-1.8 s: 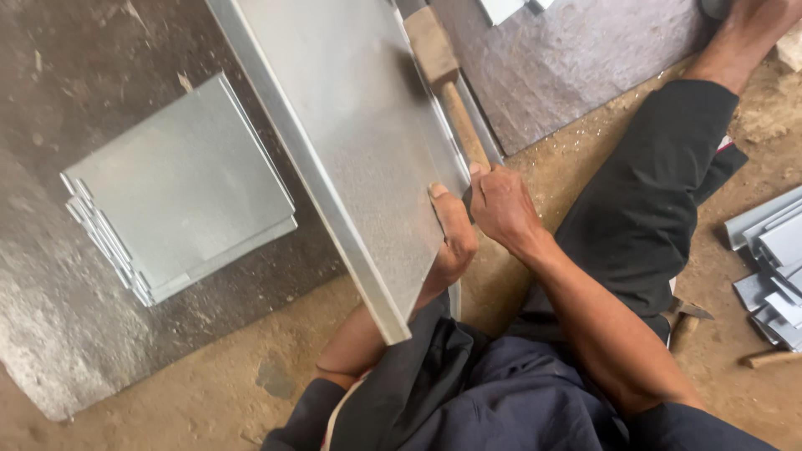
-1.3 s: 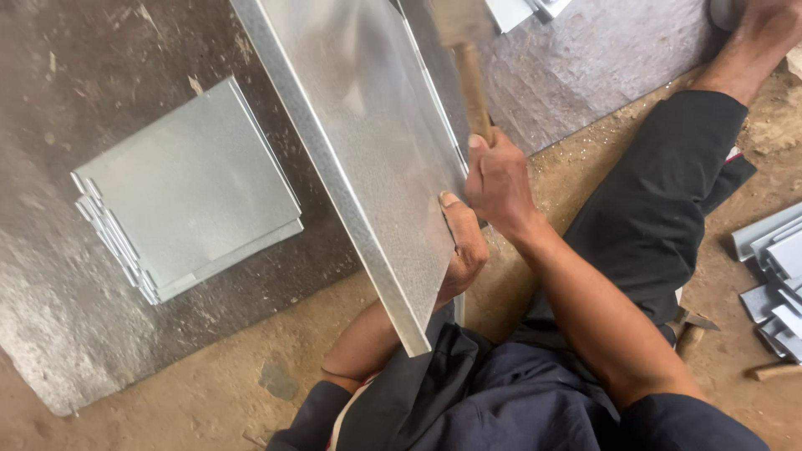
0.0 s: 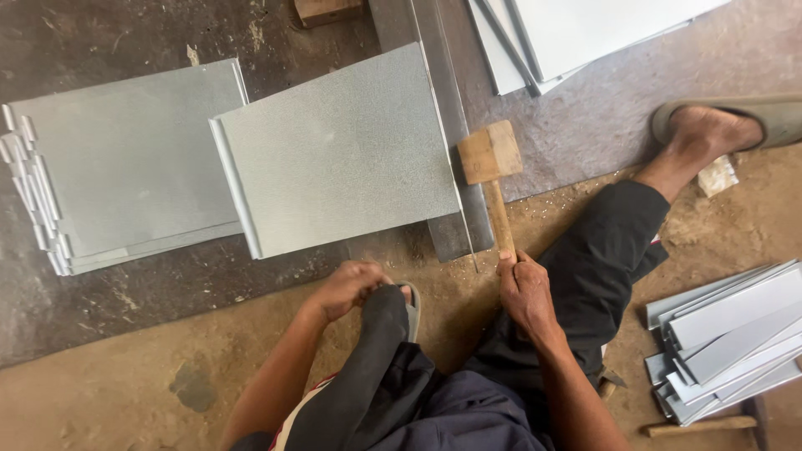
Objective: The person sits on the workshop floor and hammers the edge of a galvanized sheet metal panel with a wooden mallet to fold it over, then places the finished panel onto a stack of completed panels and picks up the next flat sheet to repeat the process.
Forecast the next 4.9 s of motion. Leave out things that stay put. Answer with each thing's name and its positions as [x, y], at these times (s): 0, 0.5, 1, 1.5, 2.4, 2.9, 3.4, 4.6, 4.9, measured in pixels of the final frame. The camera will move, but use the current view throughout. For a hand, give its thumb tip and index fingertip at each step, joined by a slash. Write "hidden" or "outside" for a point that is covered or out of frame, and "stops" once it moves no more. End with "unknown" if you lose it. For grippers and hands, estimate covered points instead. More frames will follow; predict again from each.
galvanized sheet metal panel: [341, 153] [335, 150] [333, 154] [332, 157] [360, 116] [398, 110] [365, 101] [351, 151] [346, 157]
wooden mallet: [493, 182] [470, 63] [483, 124] [491, 202] [534, 203] stops
thin metal rod: [446, 144] [446, 144] [446, 144] [446, 144] [487, 135] [491, 227] [444, 247] [529, 196] [498, 228]
left hand: [377, 259]/[385, 269] [440, 175]/[416, 85] [442, 172]/[417, 85] [438, 169]/[415, 109] [441, 191]/[469, 160] [422, 246]/[423, 243] [335, 176]/[331, 169] [296, 178]/[273, 160] [500, 221]/[507, 203]
right hand: [505, 250]/[505, 274] [483, 153]/[487, 188] [497, 206]/[506, 235] [508, 271]/[509, 293] [532, 246]/[543, 247] [502, 225]/[521, 234] [585, 255]/[592, 282] [633, 293]/[632, 312] [586, 213]/[599, 217]

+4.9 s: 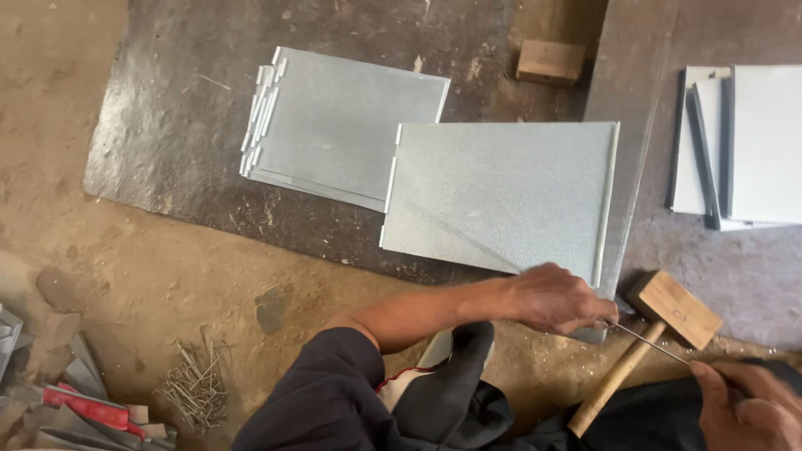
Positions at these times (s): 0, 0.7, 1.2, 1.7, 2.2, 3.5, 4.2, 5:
galvanized sheet metal panel: [501, 198] [501, 198] [485, 184] [490, 185] [488, 188] [481, 193] stops
wooden mallet: [658, 328] [658, 328] [658, 328] [658, 328] [660, 329] [615, 322] [621, 317] [613, 310]
thin metal rod: [620, 327] [559, 206] [587, 238] [595, 247] [593, 252] [597, 262] stops
left hand: [608, 324]/[625, 312] [567, 181]/[569, 156] [568, 198]/[599, 168] [582, 239]/[596, 217] [582, 232]/[598, 215] [593, 231]/[607, 217] [599, 229]/[608, 218] [592, 227]/[603, 217]
right hand: [709, 371]/[724, 382] [528, 349]/[525, 346] [556, 362]/[543, 373] [575, 343]/[576, 364] [605, 368]/[594, 390] [593, 391]/[586, 409] [594, 387]/[586, 399] [587, 384]/[578, 400]

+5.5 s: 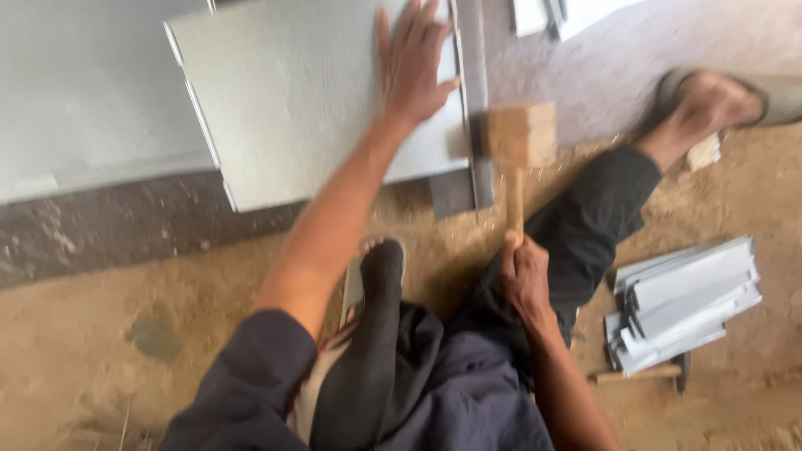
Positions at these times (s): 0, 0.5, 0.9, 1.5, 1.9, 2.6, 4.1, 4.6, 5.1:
wooden mallet: [516, 163] [476, 24] outside [520, 43] [499, 19] outside [503, 94] [497, 136] [555, 76]
thin metal rod: [465, 106] [460, 83] [455, 77] [457, 90] [459, 84] [457, 83] [470, 99] stops
left hand: [456, 80]/[449, 33] [472, 103]/[455, 72] [475, 102]/[461, 71] [481, 102]/[462, 87] [481, 103]/[465, 87] [479, 101]/[463, 82] [444, 123]/[431, 20] [442, 123]/[431, 24] [446, 123]/[422, 16]
right hand: [511, 229]/[508, 253] [491, 121]/[494, 142] [498, 88]/[498, 116] [511, 151]/[512, 176] [502, 131]/[505, 157] [505, 89]/[497, 125] [498, 178]/[498, 188] [498, 209]/[502, 221] [518, 171]/[504, 201]

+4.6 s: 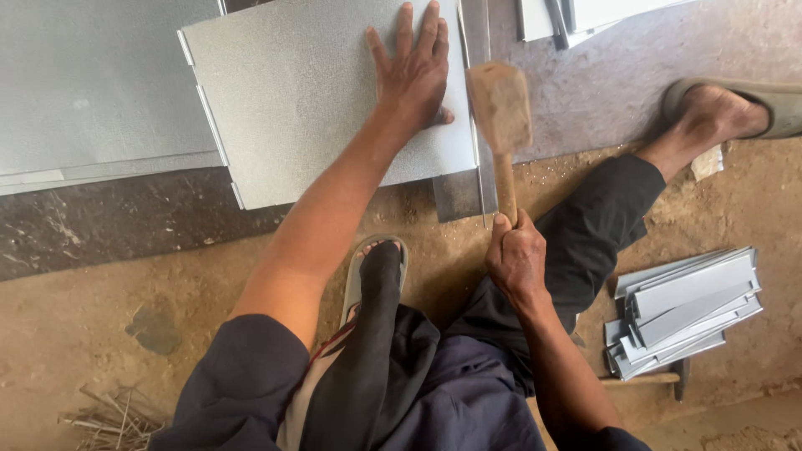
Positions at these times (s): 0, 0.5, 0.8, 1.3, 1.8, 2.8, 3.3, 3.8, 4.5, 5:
galvanized sheet metal panel: [332, 94] [332, 93] [334, 92] [336, 90] [330, 92] [350, 90] [266, 89] [355, 81] [298, 83] [319, 89]
wooden mallet: [501, 140] [561, 82] [547, 71] [497, 27] [509, 114] [500, 150] [480, 175] [472, 167] [466, 179] [481, 136]
left hand: [447, 125]/[438, 26] [451, 125]/[430, 18] [452, 126]/[430, 15] [450, 126]/[430, 17] [448, 122]/[427, 11] [328, 166]/[346, 166] [386, 194]/[382, 173] [444, 157]/[445, 143] [417, 167]/[420, 154] [427, 171]/[427, 160]
right hand: [500, 213]/[504, 225] [521, 175]/[506, 205] [507, 162]/[502, 186] [497, 128]/[501, 163] [505, 203]/[503, 225] [496, 217]/[501, 247] [473, 251]/[468, 270] [470, 255]/[468, 272] [468, 251]/[462, 261] [466, 216]/[462, 228]

